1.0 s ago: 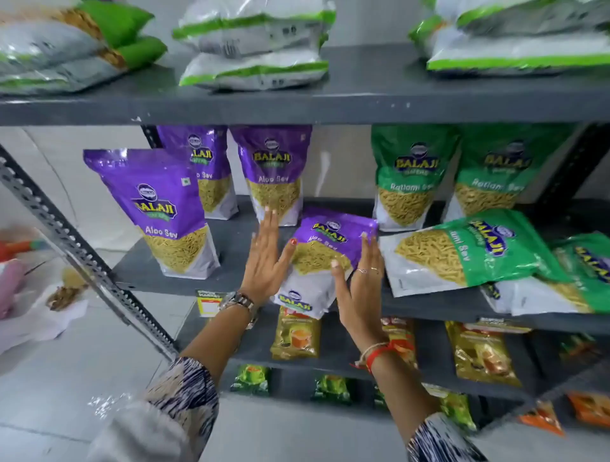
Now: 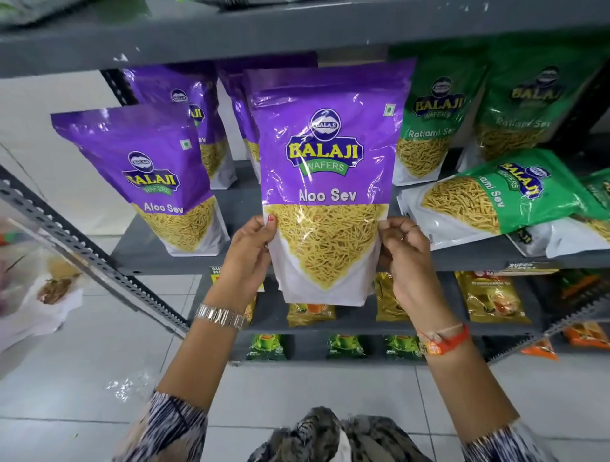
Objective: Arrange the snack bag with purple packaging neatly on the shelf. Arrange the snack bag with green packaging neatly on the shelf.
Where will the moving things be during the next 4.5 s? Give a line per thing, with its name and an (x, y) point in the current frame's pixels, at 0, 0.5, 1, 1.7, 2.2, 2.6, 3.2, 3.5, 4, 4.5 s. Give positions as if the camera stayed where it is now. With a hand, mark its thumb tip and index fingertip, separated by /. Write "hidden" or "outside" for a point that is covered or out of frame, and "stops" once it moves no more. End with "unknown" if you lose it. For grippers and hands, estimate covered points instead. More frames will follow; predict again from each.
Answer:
purple Balaji Aloo Sev bag: (327, 181) (296, 180) (284, 182) (273, 184) stops
green Balaji Ratlami Sev bag: (496, 200) (496, 200) (496, 200) (478, 200) (473, 199) (475, 187) (442, 168) (453, 168) (460, 161) (460, 161)
green Balaji Ratlami Sev bag: (581, 224) (581, 224) (581, 224) (581, 224) (581, 224) (581, 224) (581, 224) (581, 224) (581, 224) (539, 224)
left hand: (280, 221)/(282, 226) (255, 203)/(257, 200) (251, 208)/(243, 203) (436, 170)/(430, 175) (448, 181)/(446, 186) (426, 192)/(426, 197) (390, 181)/(393, 186) (402, 184)/(407, 189) (444, 181)/(439, 192) (551, 183)/(535, 186)
right hand: (382, 231)/(379, 226) (339, 201)/(336, 201) (328, 204)/(326, 199) (485, 228)/(487, 233) (499, 230)/(497, 231) (526, 214)/(527, 212) (489, 181)/(484, 178) (500, 180)/(494, 178) (577, 189)/(585, 180) (609, 243)/(589, 245)

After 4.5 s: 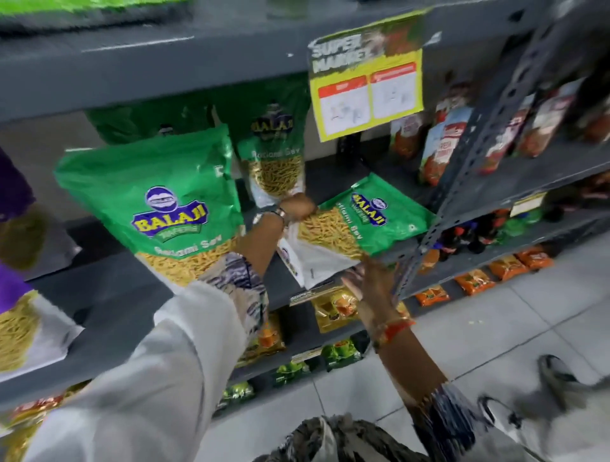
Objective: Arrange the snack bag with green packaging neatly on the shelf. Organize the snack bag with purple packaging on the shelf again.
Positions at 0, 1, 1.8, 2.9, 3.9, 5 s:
green Balaji Ratlami Sev bag: (172, 217) (172, 217) (172, 217) (183, 225) (195, 225) (195, 225)
green Balaji Ratlami Sev bag: (348, 229) (346, 215) (309, 193) (313, 207) stops
left hand: (310, 208)/(307, 210) (294, 245)/(306, 242) (272, 228)/(275, 222) (132, 270)/(125, 261) (26, 365)/(28, 351) outside
right hand: (359, 256)/(354, 258) (394, 242)/(393, 246) (354, 199)/(339, 196) (234, 261)/(248, 242) (148, 325)/(144, 326) (19, 340)/(50, 319)

